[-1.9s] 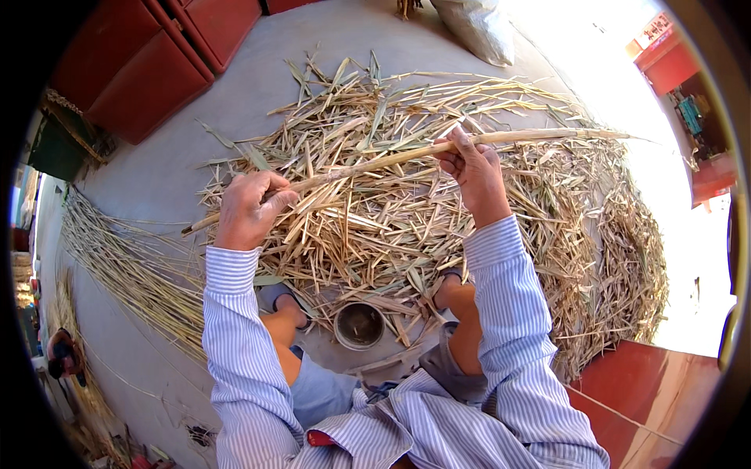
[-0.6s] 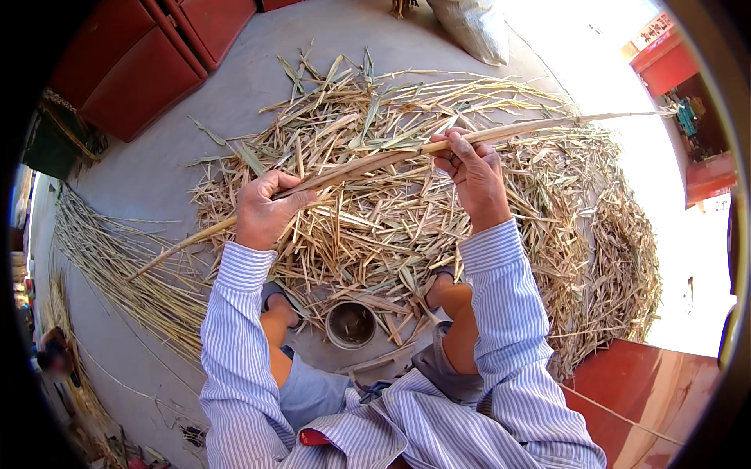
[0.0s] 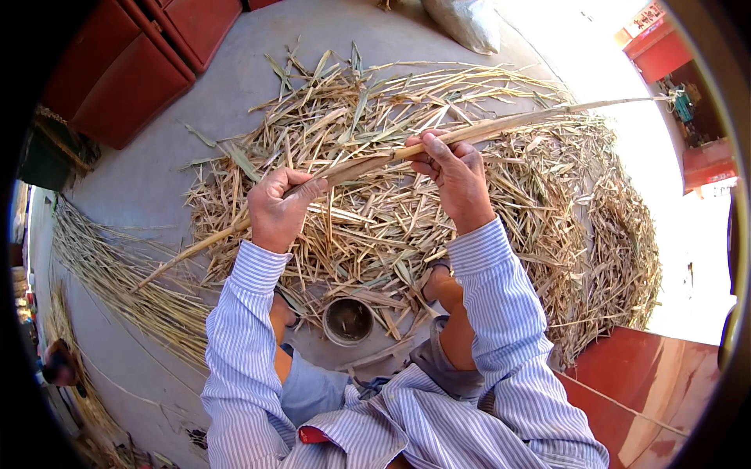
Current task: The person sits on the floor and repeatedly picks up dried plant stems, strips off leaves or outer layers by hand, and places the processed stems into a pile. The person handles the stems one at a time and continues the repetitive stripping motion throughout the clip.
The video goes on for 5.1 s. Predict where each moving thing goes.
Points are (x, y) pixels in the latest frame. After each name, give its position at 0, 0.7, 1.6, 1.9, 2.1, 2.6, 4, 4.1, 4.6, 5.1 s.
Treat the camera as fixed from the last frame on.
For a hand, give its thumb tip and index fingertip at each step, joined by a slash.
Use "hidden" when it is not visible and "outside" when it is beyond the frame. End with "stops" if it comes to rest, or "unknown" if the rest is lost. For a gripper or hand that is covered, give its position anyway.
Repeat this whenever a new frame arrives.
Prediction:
long dried reed stalk: (378, 161) (385, 160) (379, 166) (382, 170) (378, 166) (373, 160) (364, 180) (360, 181) (393, 146) (377, 158)
left hand: (322, 184)/(309, 183) (323, 183)/(311, 183) (320, 204)/(307, 185) (305, 184)/(292, 176) (292, 176)/(273, 175) (310, 191)/(298, 174) (273, 174)/(268, 175) (235, 163)/(233, 167) (290, 195)/(278, 191) (326, 184)/(314, 162)
right hand: (432, 134)/(422, 133) (429, 134)/(419, 140) (477, 121)/(471, 130) (475, 124)/(470, 134) (472, 123)/(468, 135) (475, 119)/(471, 130) (496, 130)/(489, 119) (497, 133)/(489, 122) (452, 117)/(441, 123) (427, 128)/(420, 141)

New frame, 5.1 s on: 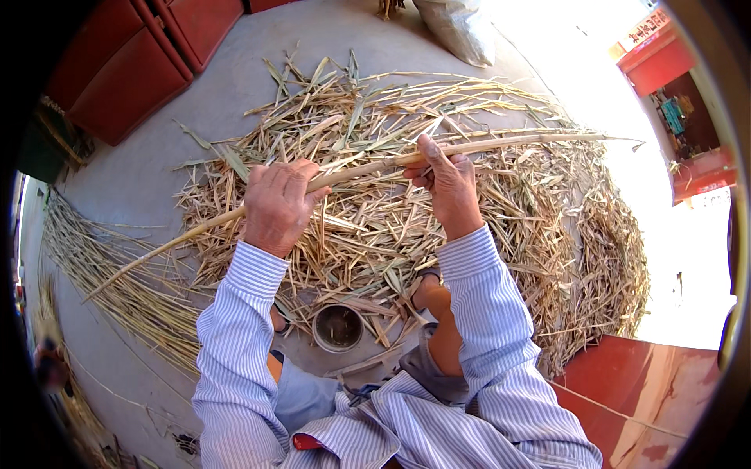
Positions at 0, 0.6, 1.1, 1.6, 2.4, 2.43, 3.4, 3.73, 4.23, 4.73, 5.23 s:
long dried reed stalk: (375, 166) (374, 166) (371, 162) (372, 162) (383, 166) (382, 165) (380, 162) (372, 161) (376, 180) (367, 158) (351, 170)
left hand: (325, 190)/(315, 167) (299, 161)/(291, 162) (295, 188)/(275, 162) (264, 165)/(262, 170) (216, 164)/(200, 160) (231, 168)/(216, 162) (277, 195)/(268, 183) (296, 201)/(284, 178) (245, 162)/(240, 167) (280, 195)/(270, 190) (321, 191)/(313, 185)
right hand: (426, 139)/(417, 152) (430, 139)/(423, 147) (449, 131)/(444, 140) (453, 133)/(446, 143) (496, 134)/(487, 136) (496, 134)/(487, 135) (502, 135)/(495, 129) (505, 142)/(498, 129) (495, 152)/(492, 139) (447, 132)/(436, 133) (383, 155)/(373, 152)

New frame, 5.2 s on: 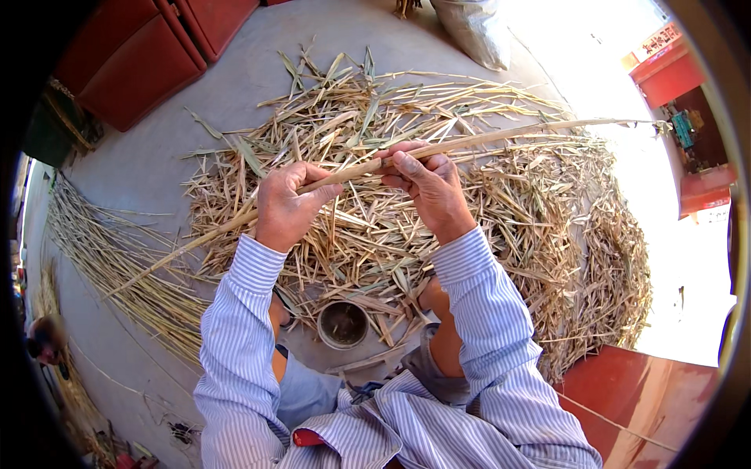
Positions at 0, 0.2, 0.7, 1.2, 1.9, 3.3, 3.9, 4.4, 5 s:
long dried reed stalk: (370, 166) (369, 170) (354, 164) (363, 172) (367, 169) (376, 184) (386, 161) (327, 182) (340, 180)
left hand: (337, 185)/(329, 179) (323, 173)/(312, 171) (294, 198)/(282, 185) (214, 160)/(212, 165) (321, 199)/(304, 178) (265, 167)/(253, 175) (286, 204)/(275, 196) (335, 188)/(322, 181) (288, 159)/(282, 158)
right hand: (403, 152)/(393, 149) (404, 152)/(394, 150) (427, 138)/(418, 136) (443, 142)/(433, 143) (467, 133)/(459, 142) (488, 144)/(478, 136) (466, 132)/(456, 133) (385, 146)/(378, 145) (394, 146)/(391, 150)

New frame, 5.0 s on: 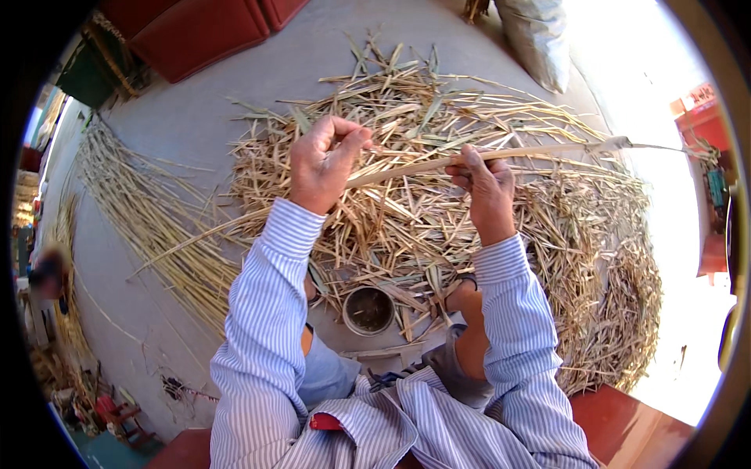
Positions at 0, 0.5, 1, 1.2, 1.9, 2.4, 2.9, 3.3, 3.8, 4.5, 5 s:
long dried reed stalk: (411, 169) (427, 171) (426, 177) (434, 172) (453, 167) (460, 165) (454, 165) (451, 172) (446, 173) (444, 180) (443, 165)
left hand: (373, 136)/(363, 134) (398, 182)/(388, 174) (340, 152)/(322, 144) (364, 185)/(348, 181) (424, 181)/(409, 171) (428, 183)/(411, 180) (409, 177)/(390, 177) (407, 183)/(387, 182) (384, 197)/(374, 187) (393, 208)/(377, 202) (380, 189)/(369, 184)
right hand: (471, 148)/(465, 152) (483, 147)/(476, 155) (502, 152)/(496, 157) (532, 148)/(524, 152) (450, 175)/(438, 167) (446, 175)/(439, 171) (440, 173)/(426, 167) (451, 162)/(443, 160) (535, 152)/(521, 152) (544, 156)/(534, 155) (477, 151)/(467, 154)

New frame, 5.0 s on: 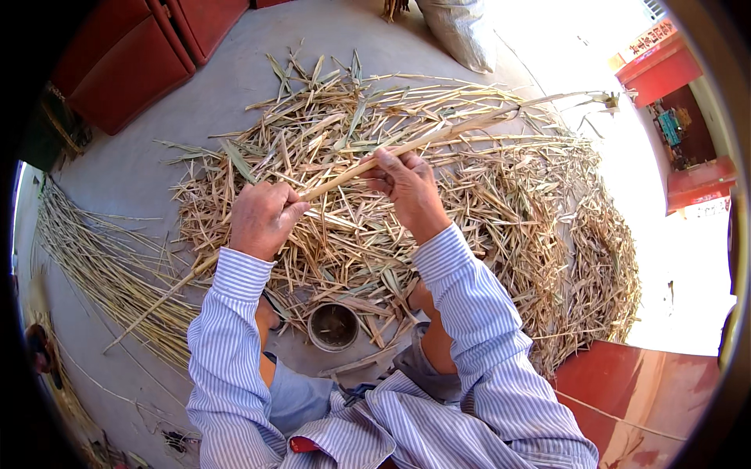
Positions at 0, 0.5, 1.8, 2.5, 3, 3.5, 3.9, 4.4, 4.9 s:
long dried reed stalk: (358, 170) (288, 218) (362, 177) (368, 184) (374, 177) (374, 163) (372, 162) (371, 176) (373, 189)
left hand: (302, 209)/(290, 206) (323, 214)/(311, 205) (307, 208)/(300, 202) (279, 173)/(258, 167) (278, 218)/(269, 212) (311, 188)/(298, 183) (315, 188)/(303, 184) (346, 193)/(338, 190) (253, 145)/(248, 149)
right hand: (389, 148)/(382, 153) (404, 147)/(398, 150) (448, 143)/(441, 142) (480, 148)/(473, 143) (479, 137)/(467, 140) (420, 166)/(423, 171) (436, 169)/(447, 152) (418, 156)/(413, 154) (430, 161)/(426, 160)

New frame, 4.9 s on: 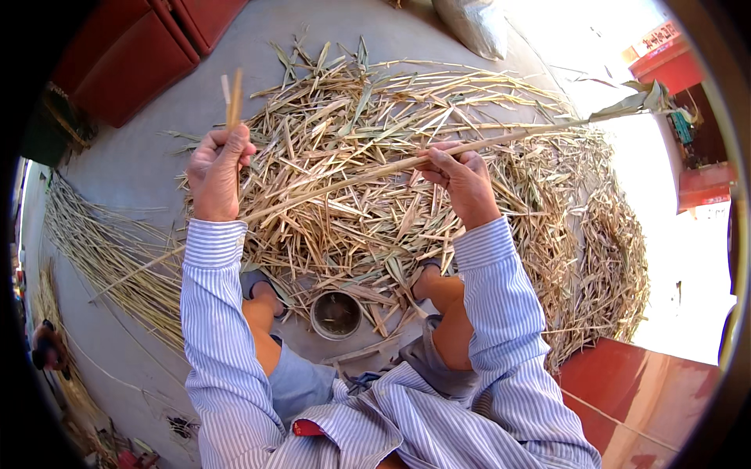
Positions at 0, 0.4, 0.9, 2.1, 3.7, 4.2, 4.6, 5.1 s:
long dried reed stalk: (375, 174) (365, 161) (356, 155) (372, 159) (365, 168) (363, 165) (369, 166) (357, 141)
left hand: (250, 130)/(246, 134) (302, 191)/(293, 184) (289, 183)/(282, 175) (360, 169)/(350, 162) (290, 153)/(275, 151) (319, 184)/(303, 181) (331, 187)/(316, 184) (268, 175)/(255, 170)
right hand: (435, 146)/(430, 145) (439, 131)/(433, 135) (454, 125)/(445, 131) (408, 140)/(397, 142) (470, 131)/(459, 130) (463, 127)/(453, 124) (462, 126)/(451, 125) (476, 122)/(464, 126)

